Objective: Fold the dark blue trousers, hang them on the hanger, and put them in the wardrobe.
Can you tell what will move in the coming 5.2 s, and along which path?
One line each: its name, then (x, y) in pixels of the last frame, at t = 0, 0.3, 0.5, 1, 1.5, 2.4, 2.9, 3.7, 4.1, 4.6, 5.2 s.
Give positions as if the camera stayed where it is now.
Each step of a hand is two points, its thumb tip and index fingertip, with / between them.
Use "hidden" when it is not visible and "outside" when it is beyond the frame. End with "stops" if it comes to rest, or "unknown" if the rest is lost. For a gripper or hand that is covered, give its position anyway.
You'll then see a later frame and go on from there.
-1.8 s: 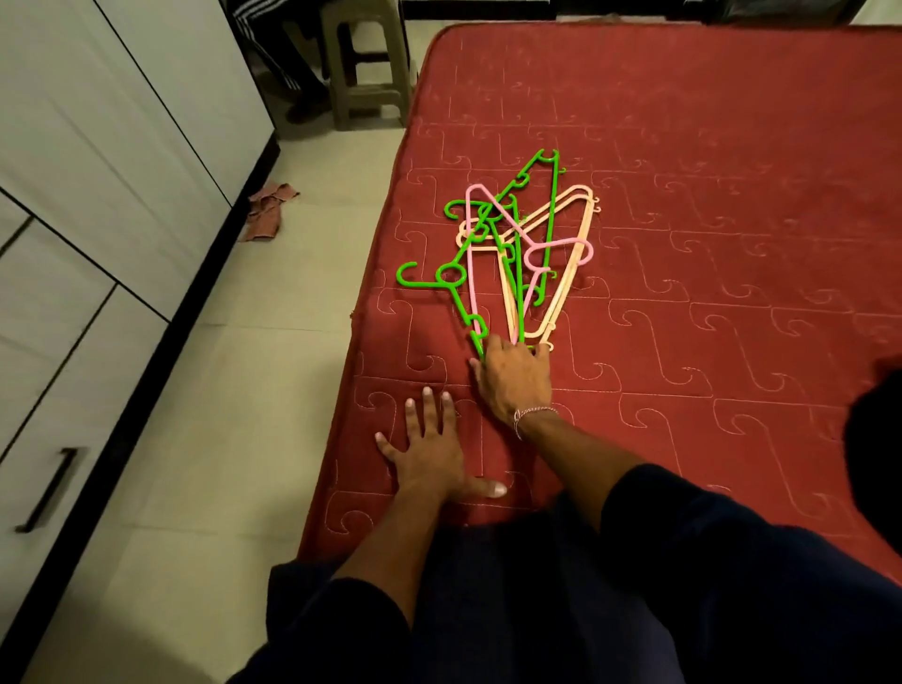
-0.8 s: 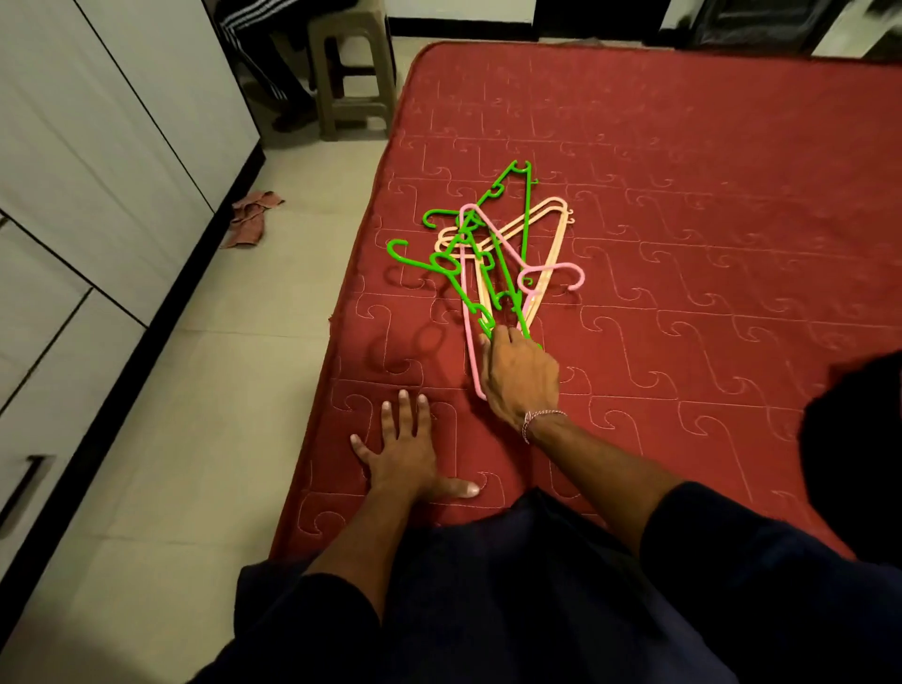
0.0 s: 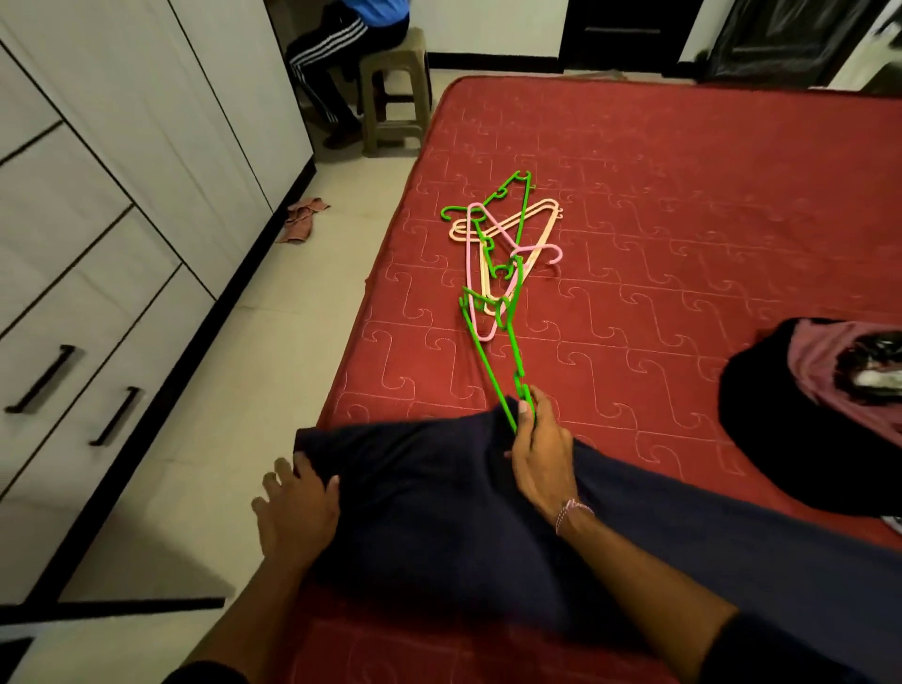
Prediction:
green plastic hanger: (502, 353) (523, 446) (514, 489) (520, 484) (520, 486) (512, 510) (506, 525) (702, 542) (740, 533) (749, 539) (778, 545)
dark blue trousers: (592, 543) (592, 543) (598, 549) (604, 544) (659, 547) (669, 550) (671, 540) (756, 572) (777, 586) (767, 584) (774, 581)
left hand: (332, 483)/(295, 468) (318, 523)/(281, 539) (321, 518)/(295, 533) (337, 497)/(317, 499) (509, 511)/(518, 514) (513, 519)/(529, 507) (507, 481)/(507, 497) (665, 509)/(663, 515) (698, 504)/(692, 511) (705, 506)/(697, 518) (719, 506)/(722, 527)
right hand: (525, 405)/(522, 387) (548, 511)/(538, 493) (547, 571)/(546, 541) (524, 588)/(533, 559) (519, 585)/(528, 530) (547, 486)/(543, 480) (625, 508)/(621, 499) outside outside outside outside

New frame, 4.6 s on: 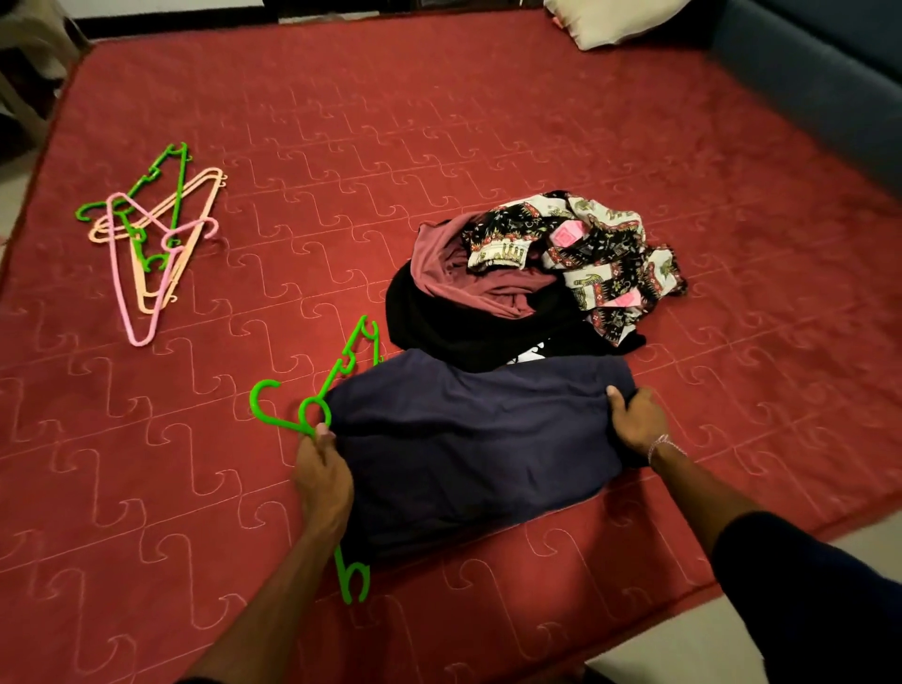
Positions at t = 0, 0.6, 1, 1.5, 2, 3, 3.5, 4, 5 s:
green plastic hanger: (333, 440) (326, 438) (309, 369) outside hidden hidden hidden hidden hidden
dark blue trousers: (479, 448) (479, 445) (476, 435) (316, 350) hidden hidden hidden hidden hidden
left hand: (317, 425)/(334, 436) (309, 424)/(326, 438) (280, 342)/(304, 360) outside unknown
right hand: (612, 390)/(635, 405) (621, 408)/(647, 406) (508, 341)/(525, 310) outside unknown

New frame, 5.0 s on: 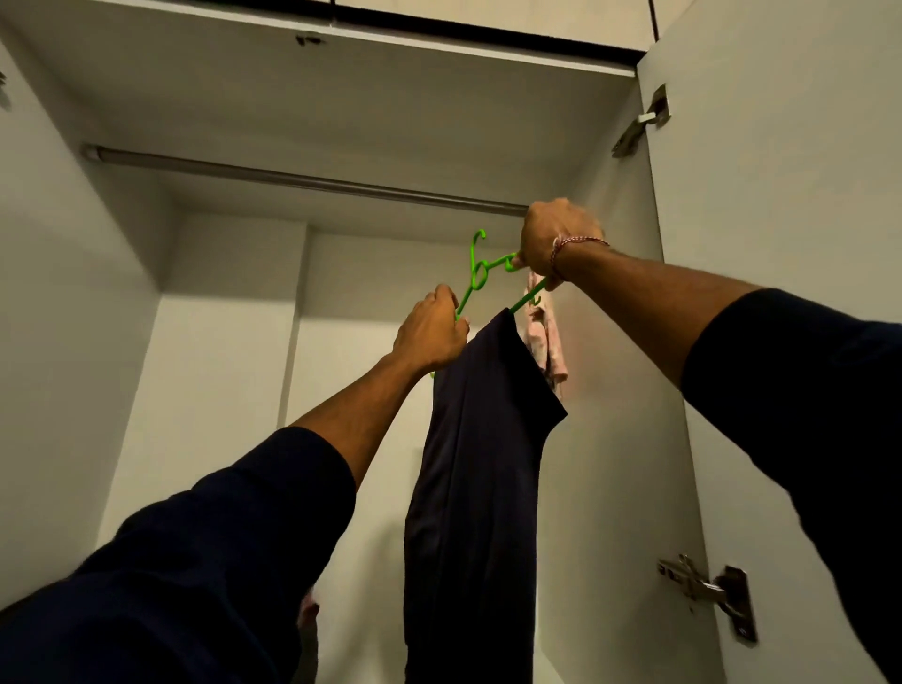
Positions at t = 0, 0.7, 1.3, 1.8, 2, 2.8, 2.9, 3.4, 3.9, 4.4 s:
green plastic hanger: (490, 289) (468, 268) (502, 253) (505, 254) (503, 257) (525, 246) (525, 246) (525, 246) hidden hidden
dark blue trousers: (476, 508) (425, 388) (479, 381) (455, 377) (445, 383) (527, 422) (532, 448) (532, 448) (532, 448) hidden
left hand: (466, 316)/(452, 306) (436, 290)/(434, 290) (450, 286)/(448, 287) (461, 291)/(458, 289) (464, 298)/(460, 296) (518, 387)/(511, 374) (532, 423)/(525, 402) outside/(721, 624) unknown
right hand: (518, 252)/(533, 248) (487, 238)/(500, 236) (523, 230)/(535, 228) (536, 227)/(549, 222) (537, 232)/(546, 228) (592, 340)/(598, 325) (601, 399)/(608, 393) outside unknown

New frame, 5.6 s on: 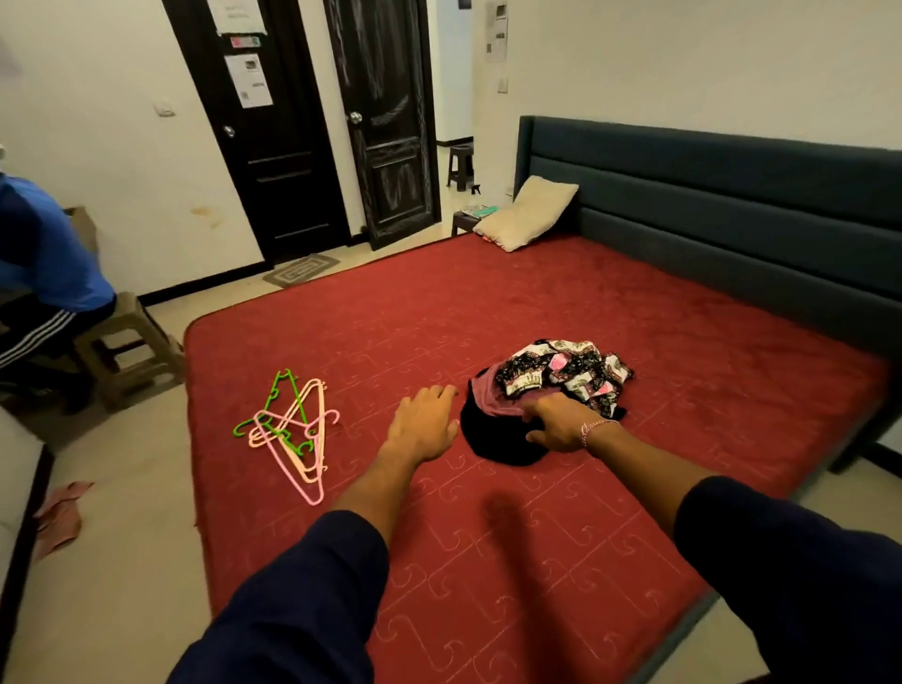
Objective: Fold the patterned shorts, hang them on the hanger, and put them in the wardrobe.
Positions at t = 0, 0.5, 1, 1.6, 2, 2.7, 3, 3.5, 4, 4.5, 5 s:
elephant-patterned shorts: (567, 371) (567, 371) (570, 366) (576, 353) (565, 332) (530, 259) (530, 242) (506, 232) (454, 233) (382, 244) (372, 247)
left hand: (457, 421)/(453, 390) (510, 385)/(508, 365) (534, 389)/(525, 380) (528, 356)/(513, 347) (518, 272)/(519, 268) (481, 176)/(485, 187) (506, 88)/(495, 104) (439, 86)/(446, 97) outside outside outside
right hand: (527, 438)/(528, 420) (559, 406)/(559, 398) (542, 388)/(529, 372) (528, 331)/(519, 329) (527, 261)/(522, 257) (545, 110)/(538, 111) (535, 53)/(525, 51) outside outside (471, 57)/(441, 2) (461, 53)/(472, 76)

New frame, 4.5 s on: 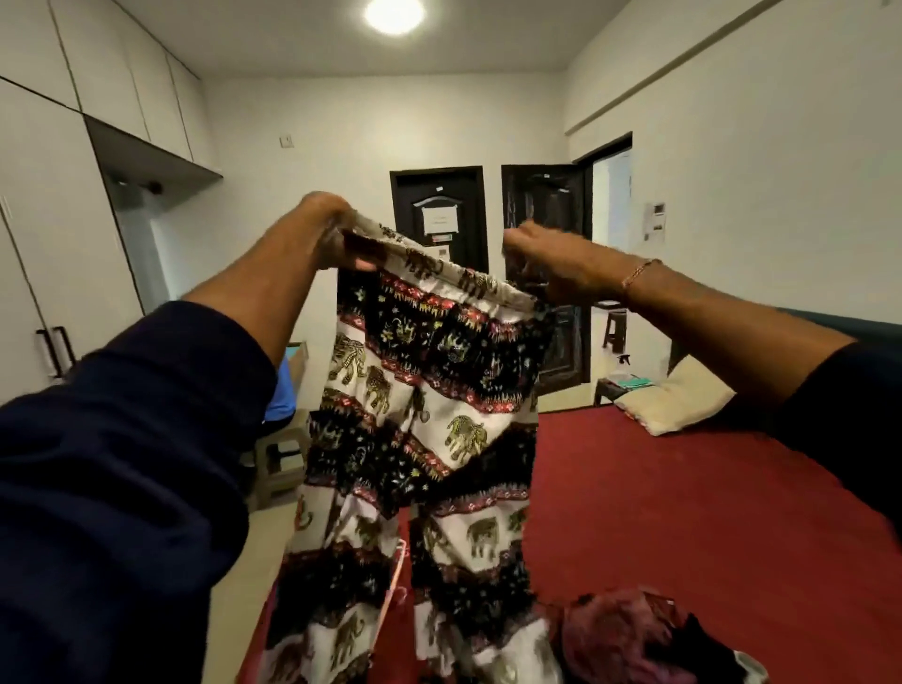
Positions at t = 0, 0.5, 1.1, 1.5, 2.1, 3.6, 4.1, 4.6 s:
elephant-patterned shorts: (420, 458) (412, 458) (482, 460) (521, 496) (548, 469) (484, 505) (471, 478) (511, 450)
left hand: (350, 229)/(356, 229) (326, 241)/(334, 235) (326, 258)/(338, 239) (334, 246)/(285, 274) (472, 319)/(468, 302) (421, 288)/(414, 291) (430, 277)/(423, 274) (465, 247)/(479, 263)
right hand: (536, 295)/(505, 258) (515, 298)/(537, 311) (549, 228)/(589, 237) (583, 238)/(630, 244) (518, 225)/(552, 213) (548, 366)/(506, 354) (542, 336)/(497, 319) (504, 270)/(504, 270)

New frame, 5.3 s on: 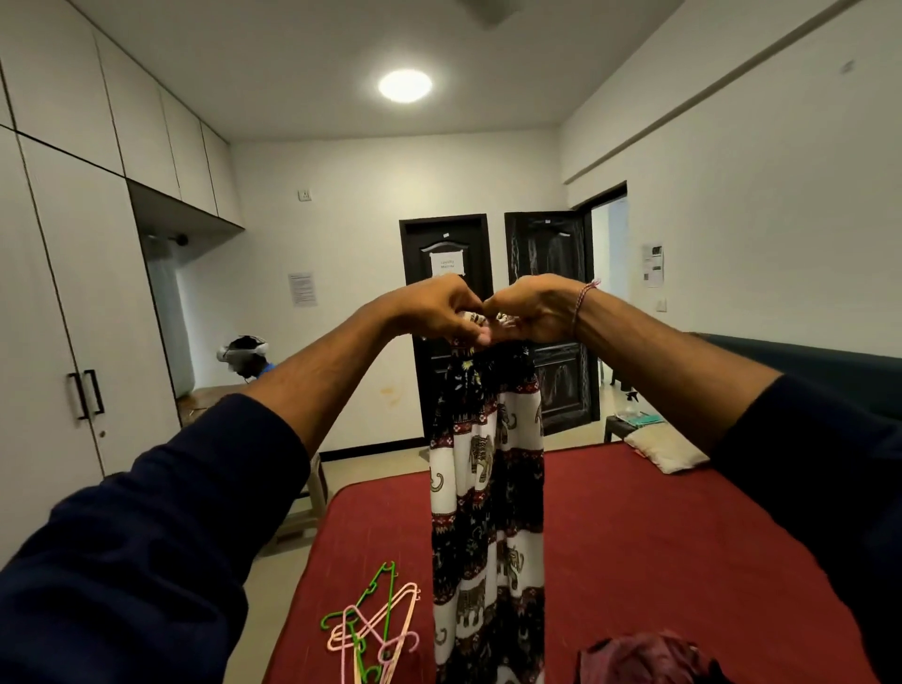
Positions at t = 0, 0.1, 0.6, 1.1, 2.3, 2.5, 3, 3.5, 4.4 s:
elephant-patterned shorts: (486, 494) (489, 494) (495, 500) (485, 498) (460, 480) (472, 481) (509, 528) (488, 541) outside
left hand: (489, 338)/(487, 334) (465, 334)/(476, 327) (418, 321)/(454, 297) (476, 308)/(464, 304) (468, 214)/(433, 204) (428, 208)/(394, 202) (365, 241)/(351, 233) (353, 261)/(338, 253) outside
right hand: (483, 314)/(482, 325) (488, 317)/(492, 334) (500, 324)/(511, 319) (477, 282)/(471, 276) (525, 473)/(518, 449) (557, 435)/(557, 422) (624, 409)/(620, 404) (609, 428)/(612, 417) outside

